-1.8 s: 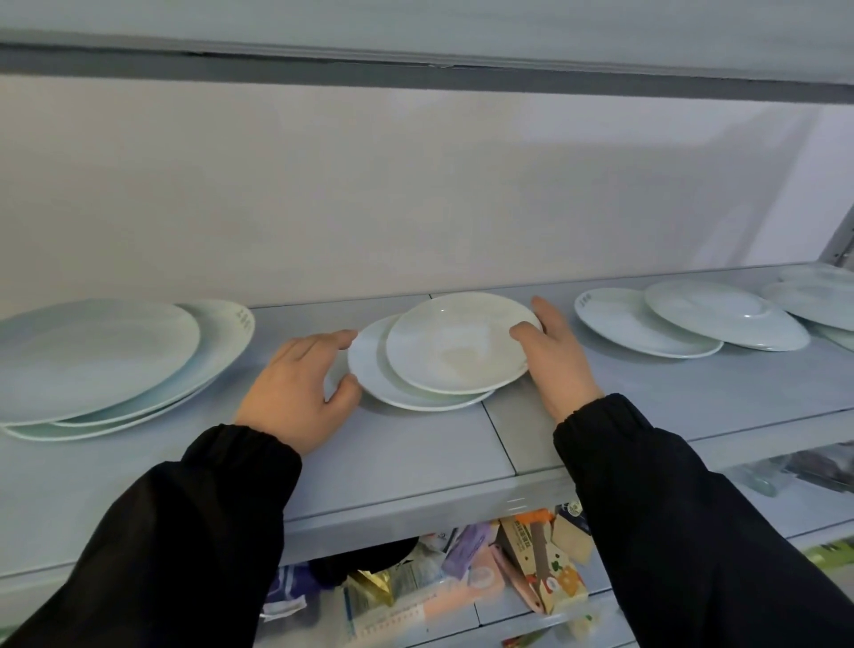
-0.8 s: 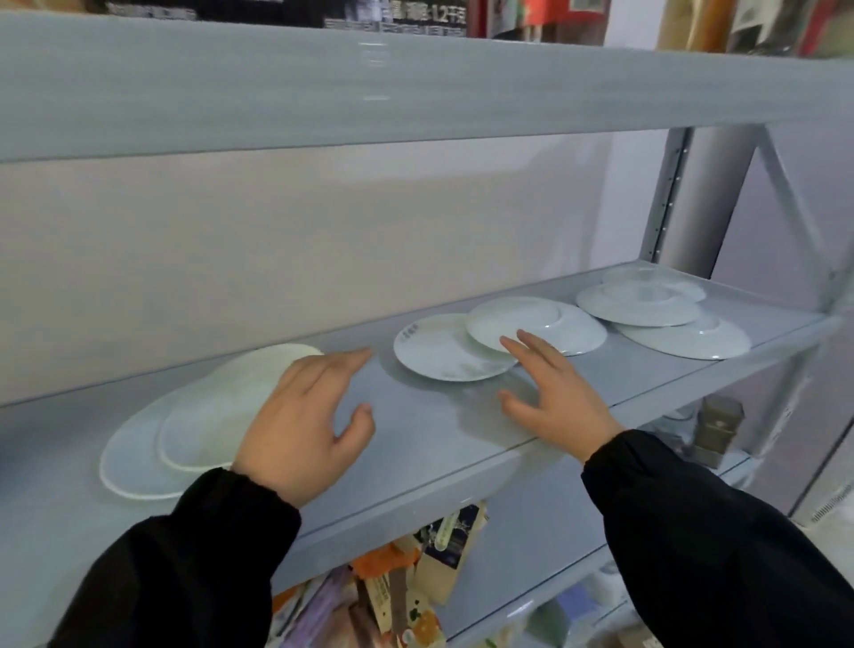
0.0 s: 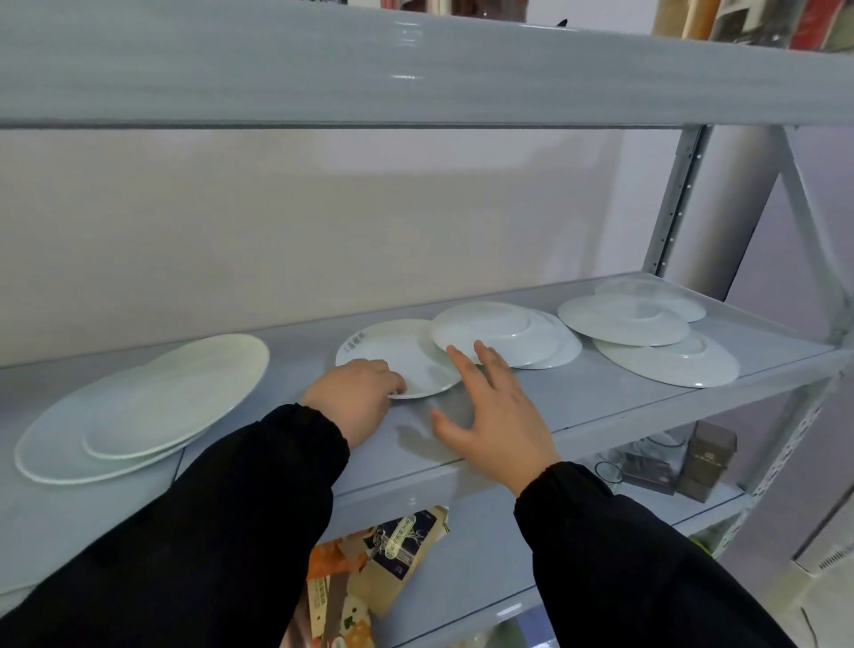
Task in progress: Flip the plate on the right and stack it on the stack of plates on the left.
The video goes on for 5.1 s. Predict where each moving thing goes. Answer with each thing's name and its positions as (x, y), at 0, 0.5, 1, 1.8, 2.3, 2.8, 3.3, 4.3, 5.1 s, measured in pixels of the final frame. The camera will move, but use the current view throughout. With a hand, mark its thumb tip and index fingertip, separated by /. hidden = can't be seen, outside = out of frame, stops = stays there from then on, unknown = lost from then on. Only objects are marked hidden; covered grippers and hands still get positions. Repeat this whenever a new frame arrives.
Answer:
white plate with lettering: (400, 358) (385, 374) (284, 307) (94, 402) (76, 420) stops
small white plate with lettering: (491, 331) (491, 331) (491, 331) (491, 331) (491, 331) (491, 331) (491, 331) (458, 328) (179, 333)
left hand: (384, 387)/(404, 377) (319, 405)/(350, 381) (191, 339)/(212, 317) (22, 470)/(69, 450) (63, 470)/(91, 420) (205, 426)/(218, 377) (385, 414)/(387, 372) (384, 408)/(390, 373) outside
right hand: (434, 409)/(451, 342) (435, 408)/(454, 339) (382, 403)/(406, 332) (280, 404)/(304, 340) (271, 409)/(287, 346) (339, 406)/(354, 341) (470, 390)/(474, 333) (499, 334)/(464, 308) (241, 338)/(238, 312)

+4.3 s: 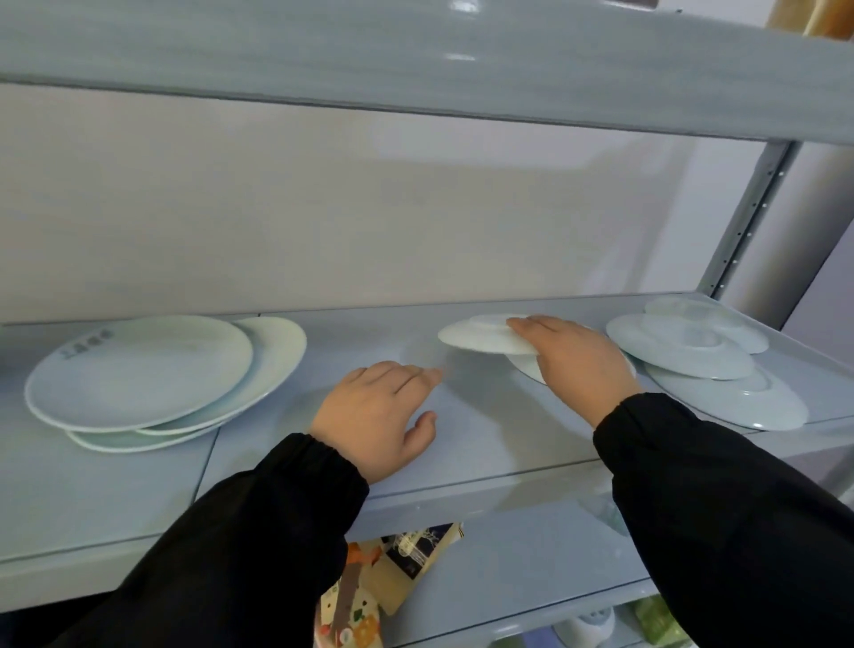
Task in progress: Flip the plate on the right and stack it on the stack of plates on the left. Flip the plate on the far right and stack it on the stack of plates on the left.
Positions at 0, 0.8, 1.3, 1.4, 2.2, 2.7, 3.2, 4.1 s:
small white plate with lettering: (504, 335) (226, 312) (194, 355) (186, 358) stops
white plate with lettering: (536, 367) (536, 367) (536, 367) (536, 367) (536, 367) (536, 367) (536, 367) (561, 354)
left hand: (424, 412)/(432, 375) (23, 391)/(51, 341) outside/(8, 352) outside/(14, 353) (77, 387)/(106, 342) (257, 374)/(272, 333) (445, 380)/(452, 348) (563, 393)/(564, 346)
right hand: (547, 347)/(512, 315) (286, 322)/(285, 295) (271, 349)/(280, 304) (259, 366)/(259, 302) (236, 363)/(265, 302) (366, 379)/(390, 317) (519, 402)/(541, 340) (562, 386)/(610, 328)

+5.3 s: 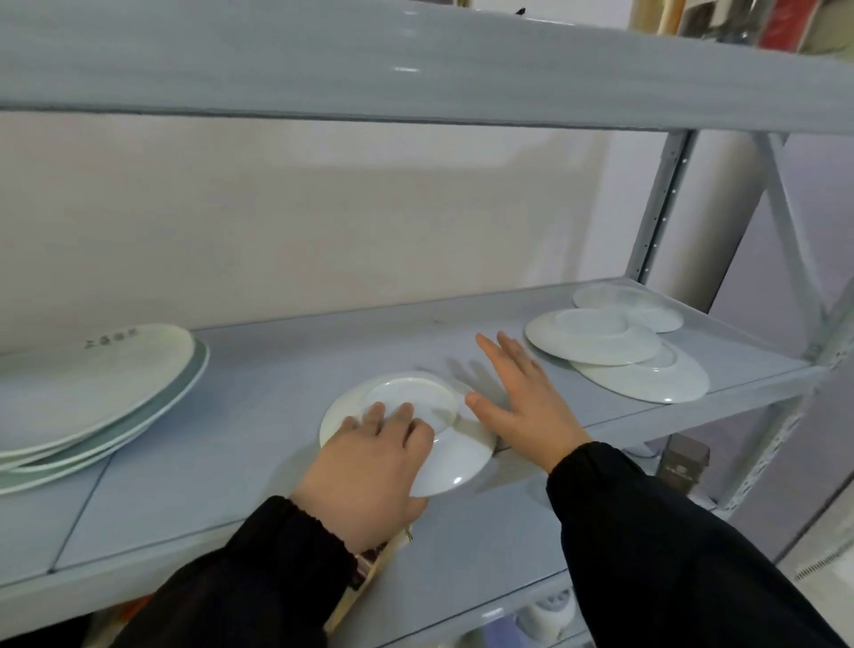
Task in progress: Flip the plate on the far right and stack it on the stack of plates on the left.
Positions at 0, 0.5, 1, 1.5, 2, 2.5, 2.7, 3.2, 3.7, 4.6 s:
white plate with lettering: (407, 428) (399, 317) (423, 356) stops
white plate with lettering: (592, 334) (592, 334) (592, 334) (592, 334) (592, 334) (592, 334) (577, 333) (576, 337) (538, 274) (465, 342)
left hand: (408, 505)/(404, 446) (356, 315)/(363, 299) (416, 362)/(399, 319) (351, 355)/(351, 320) (353, 359)/(359, 323) (356, 358)/(362, 317) (357, 358)/(359, 316) (357, 358)/(357, 322) (360, 357)/(357, 319) (354, 352)/(353, 318)
right hand: (470, 394)/(477, 334) (480, 381)/(498, 321) (477, 383)/(497, 319) (473, 386)/(492, 328) (488, 381)/(504, 329) (575, 378)/(572, 320) (576, 370)/(568, 323) (594, 358)/(565, 331) (584, 291)/(588, 250) (504, 354)/(523, 314)

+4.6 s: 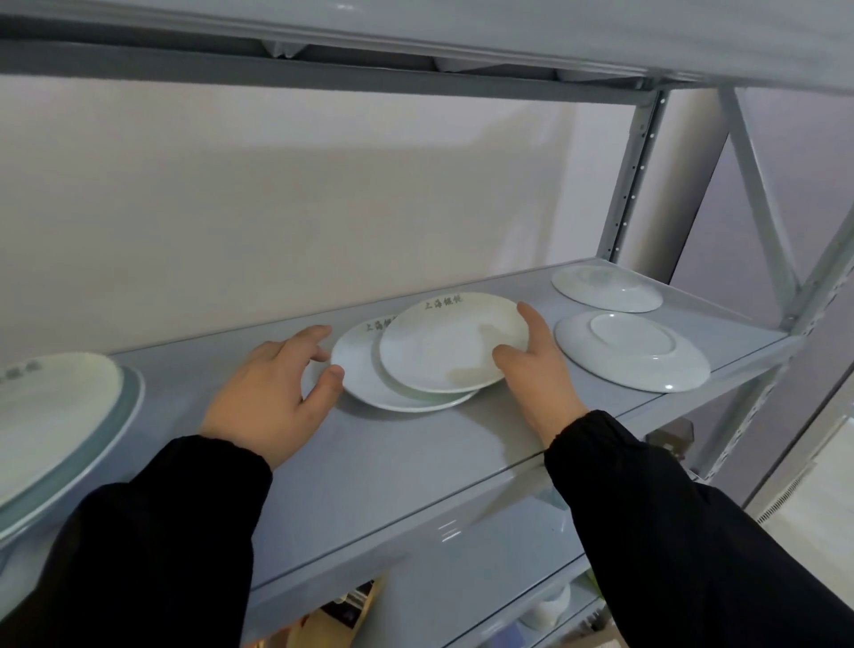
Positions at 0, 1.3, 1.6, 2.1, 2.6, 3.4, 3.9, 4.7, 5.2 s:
white plate with lettering: (455, 342) (478, 336) stops
white plate with lettering: (631, 349) (631, 349) (631, 349) (672, 346) (654, 364) (414, 271) (377, 344) (397, 344) (397, 344)
left hand: (334, 368)/(327, 326) (378, 361)/(370, 316) (525, 329)/(511, 289) (689, 370)/(655, 320) (652, 406)/(648, 374) (375, 301)/(377, 284) (339, 358)/(298, 314) (360, 350)/(327, 310) (392, 361)/(374, 317)
right hand: (501, 353)/(517, 305) (485, 347)/(503, 289) (568, 359)/(571, 293) (733, 371)/(736, 303) (755, 367)/(753, 302) (583, 354)/(583, 284) (535, 364)/(540, 300) (532, 366)/(539, 309) (532, 365)/(541, 310)

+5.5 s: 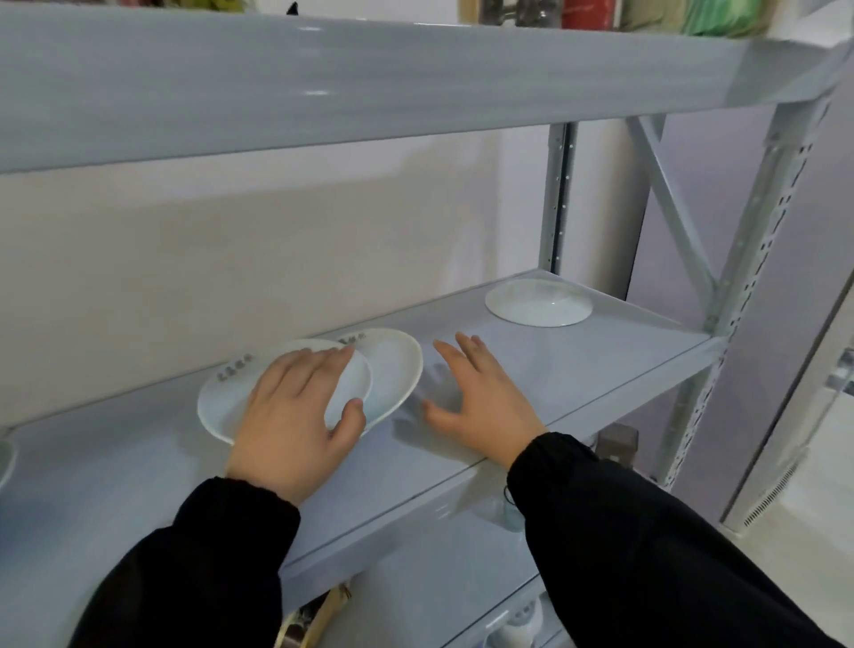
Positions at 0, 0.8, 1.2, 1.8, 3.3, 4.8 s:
deep white dish: (538, 301) (538, 301) (537, 305) (539, 370) (529, 373) (540, 392)
left hand: (349, 398)/(339, 353) (533, 351)/(520, 319) (518, 342)/(502, 311) (535, 350)/(517, 319) (566, 427)/(496, 355) (549, 451)/(518, 370)
right hand: (422, 397)/(440, 336) (556, 340)/(559, 295) (546, 332)/(549, 302) (575, 436)/(567, 376) (582, 427)/(546, 349) (598, 444)/(556, 351)

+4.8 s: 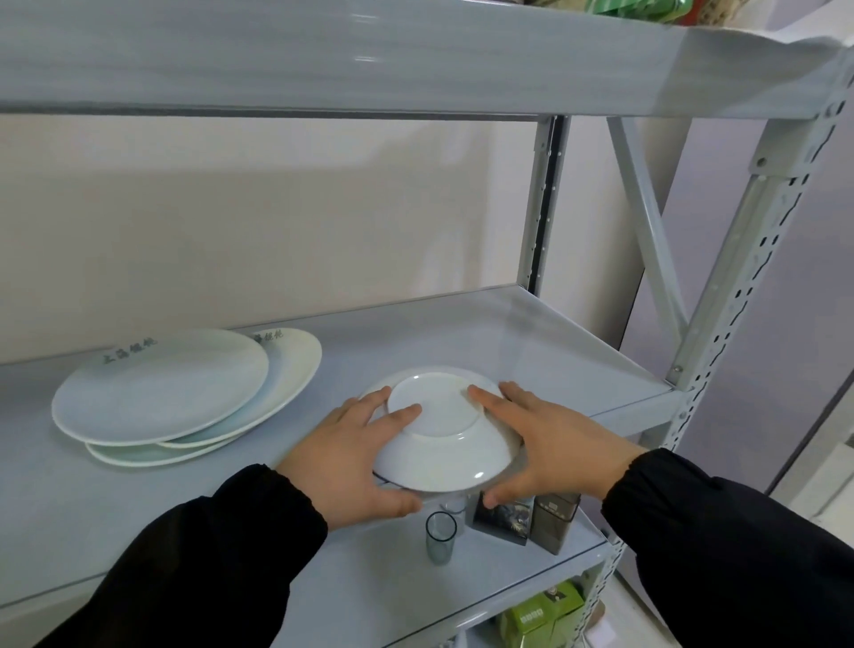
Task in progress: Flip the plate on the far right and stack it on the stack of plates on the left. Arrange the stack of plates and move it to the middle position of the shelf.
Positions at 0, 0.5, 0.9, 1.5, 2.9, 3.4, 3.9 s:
deep white dish: (440, 428) (458, 385) (377, 289) (237, 354) (122, 386) stops
left hand: (421, 500)/(418, 399) (391, 441)/(392, 343) (125, 350)/(123, 275) outside outside unknown
right hand: (485, 501)/(472, 383) (517, 391)/(477, 360) (428, 295)/(421, 282) (294, 332)/(283, 305) (26, 373)/(91, 277) outside outside

